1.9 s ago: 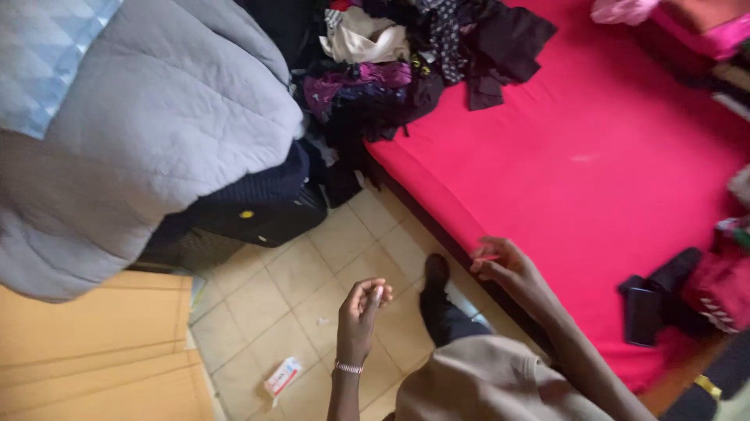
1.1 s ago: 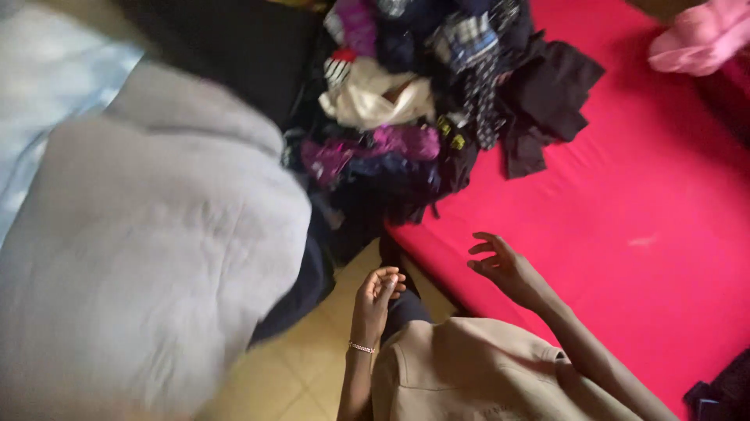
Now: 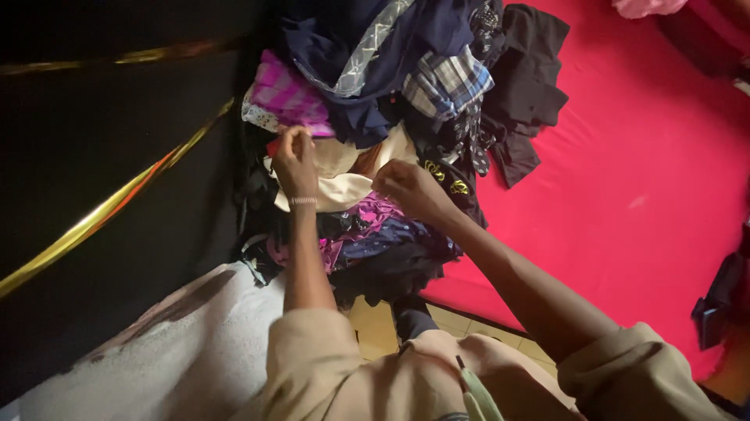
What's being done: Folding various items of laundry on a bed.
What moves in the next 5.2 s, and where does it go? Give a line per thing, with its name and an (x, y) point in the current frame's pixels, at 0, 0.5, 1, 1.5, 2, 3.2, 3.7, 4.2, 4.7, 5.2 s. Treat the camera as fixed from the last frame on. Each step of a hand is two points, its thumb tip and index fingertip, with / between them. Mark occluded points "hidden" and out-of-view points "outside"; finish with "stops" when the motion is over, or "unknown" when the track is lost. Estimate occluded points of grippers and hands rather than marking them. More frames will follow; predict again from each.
purple and grey striped top: (287, 96) (460, 299) outside outside outside outside outside outside outside outside
left hand: (308, 132)/(308, 135) (497, 349)/(499, 342) outside outside outside outside outside outside outside outside
right hand: (380, 183)/(378, 187) (493, 282)/(469, 273) outside outside outside outside outside outside outside outside

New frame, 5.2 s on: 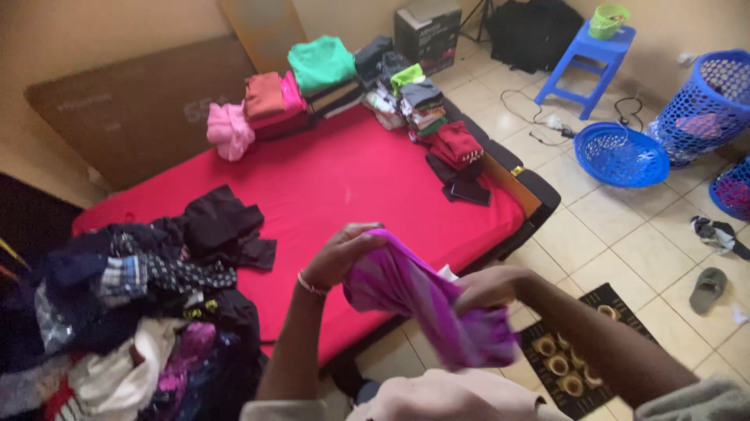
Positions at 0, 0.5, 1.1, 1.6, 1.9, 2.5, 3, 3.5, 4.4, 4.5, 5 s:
purple and grey striped top: (428, 298) (418, 246) (428, 226) (345, 309) (319, 263) (354, 247) (356, 218) (382, 240) (393, 235) (380, 231) (391, 252)
left hand: (378, 238)/(386, 247) (355, 281)/(349, 285) (364, 303)/(343, 286) (366, 253)/(376, 265) (290, 218)/(340, 207) (402, 246)/(373, 208) (295, 205)/(322, 177) (425, 285)/(409, 261) (370, 234)/(378, 237) (362, 240)/(362, 239) (333, 304)/(306, 296)
right hand: (455, 304)/(435, 304) (477, 244)/(484, 242) (481, 205)/(481, 201) (401, 208)/(396, 194) (376, 259)/(369, 260) (397, 247)/(391, 247) (388, 207)/(372, 200) (371, 171)/(364, 140) (417, 229)/(402, 221) (410, 211)/(397, 211) (443, 145)/(431, 146)

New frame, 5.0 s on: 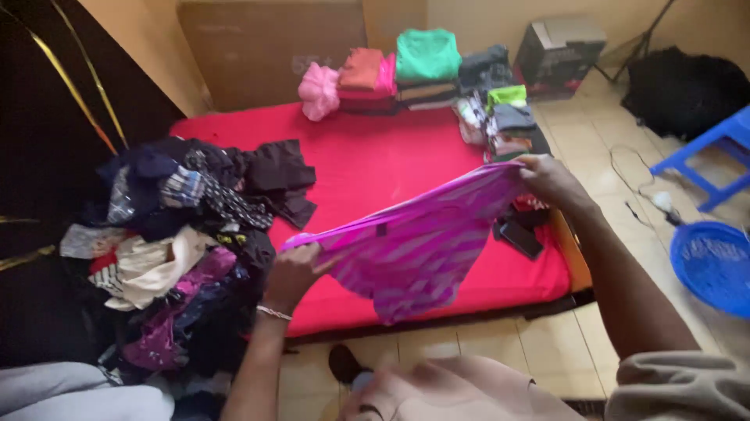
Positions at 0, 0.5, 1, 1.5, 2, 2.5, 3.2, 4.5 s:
purple and grey striped top: (416, 243) (423, 235) (396, 209) (409, 187) (393, 233) (378, 241) (388, 240) (371, 217)
left hand: (342, 262)/(323, 243) (306, 259)/(302, 261) (309, 209)/(312, 209) (329, 204)/(324, 210) (327, 291)/(319, 293) (319, 282)/(320, 292) (336, 268)/(335, 271) (397, 261)/(394, 263)
right hand: (526, 162)/(514, 157) (530, 205)/(518, 203) (504, 172)/(505, 165) (505, 193)/(502, 188) (487, 282)/(491, 279) (360, 288)/(361, 283) (364, 290)/(362, 292) (413, 283)/(414, 284)

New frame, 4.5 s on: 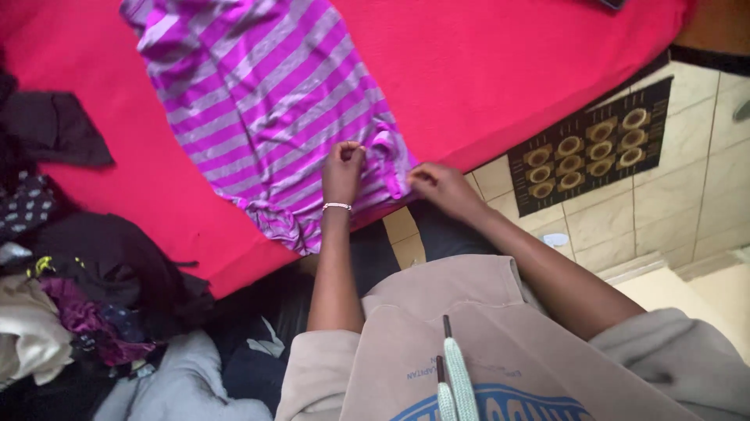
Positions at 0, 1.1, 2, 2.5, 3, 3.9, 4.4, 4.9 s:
purple and grey striped top: (267, 111) (245, 124) (246, 104) (225, 107) (216, 100) (244, 97) (267, 79) (234, 51)
left hand: (358, 148)/(353, 148) (158, 112)/(161, 111) (82, 32)/(73, 18) (115, 51)/(97, 35) (60, 28)/(49, 25) (72, 7)/(90, 15) (195, 41)/(198, 43) outside
right hand: (408, 186)/(408, 180) (213, 77)/(217, 72) (255, 8)/outside unknown

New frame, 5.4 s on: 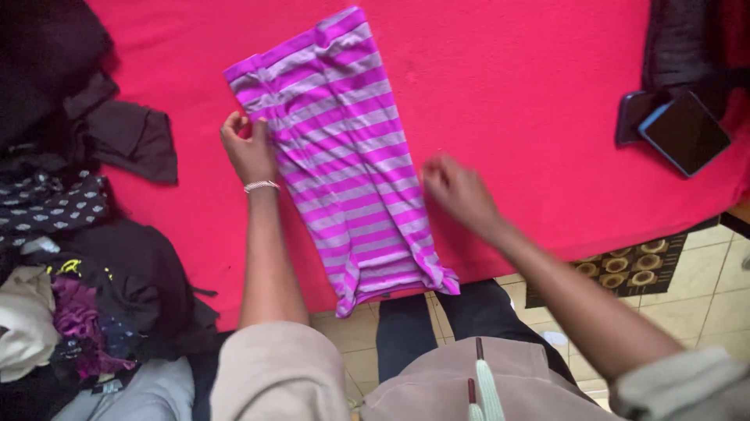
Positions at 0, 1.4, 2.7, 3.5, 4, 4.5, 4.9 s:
purple and grey striped top: (340, 164) (378, 235) (406, 256) outside outside outside outside
left hand: (264, 114)/(249, 110) (327, 239)/(328, 236) (365, 270)/(346, 243) outside outside outside outside
right hand: (423, 174)/(426, 167) (420, 208)/(412, 203) (453, 246)/(449, 227) outside/(724, 410) outside outside outside

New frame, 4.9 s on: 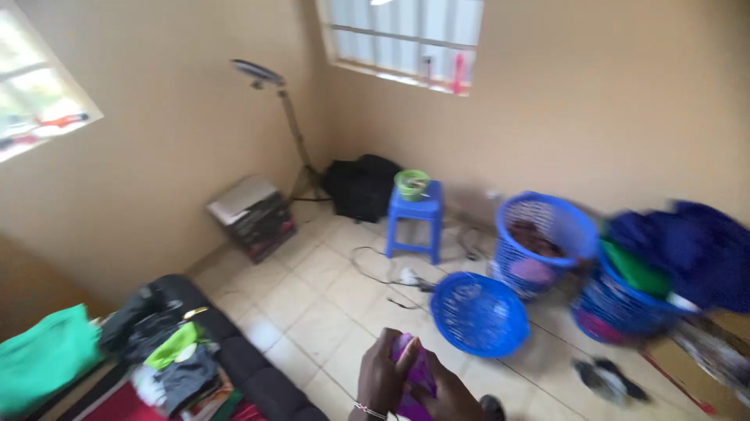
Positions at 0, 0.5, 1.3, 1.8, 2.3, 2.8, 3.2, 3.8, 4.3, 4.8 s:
purple and grey striped top: (412, 377) (385, 267) (290, 221) (238, 202) (223, 221) (233, 256) (234, 256) (207, 211) (224, 303) (234, 300)
left hand: (415, 340)/(402, 338) (362, 219)/(362, 234) (285, 210)/(282, 216) (236, 218)/(240, 223) (197, 200)/(182, 215) (211, 249)/(211, 258) (230, 279)/(228, 294) (188, 309)/(194, 321) (219, 297)/(210, 313) (238, 308)/(221, 318)
right hand: (410, 384)/(413, 346) (384, 256)/(382, 244) (276, 195)/(274, 199) (226, 183)/(225, 190) (207, 205)/(202, 212) (217, 231)/(210, 238) (227, 233)/(219, 239) (195, 196)/(192, 197) (202, 284)/(184, 296) (217, 282)/(196, 287)

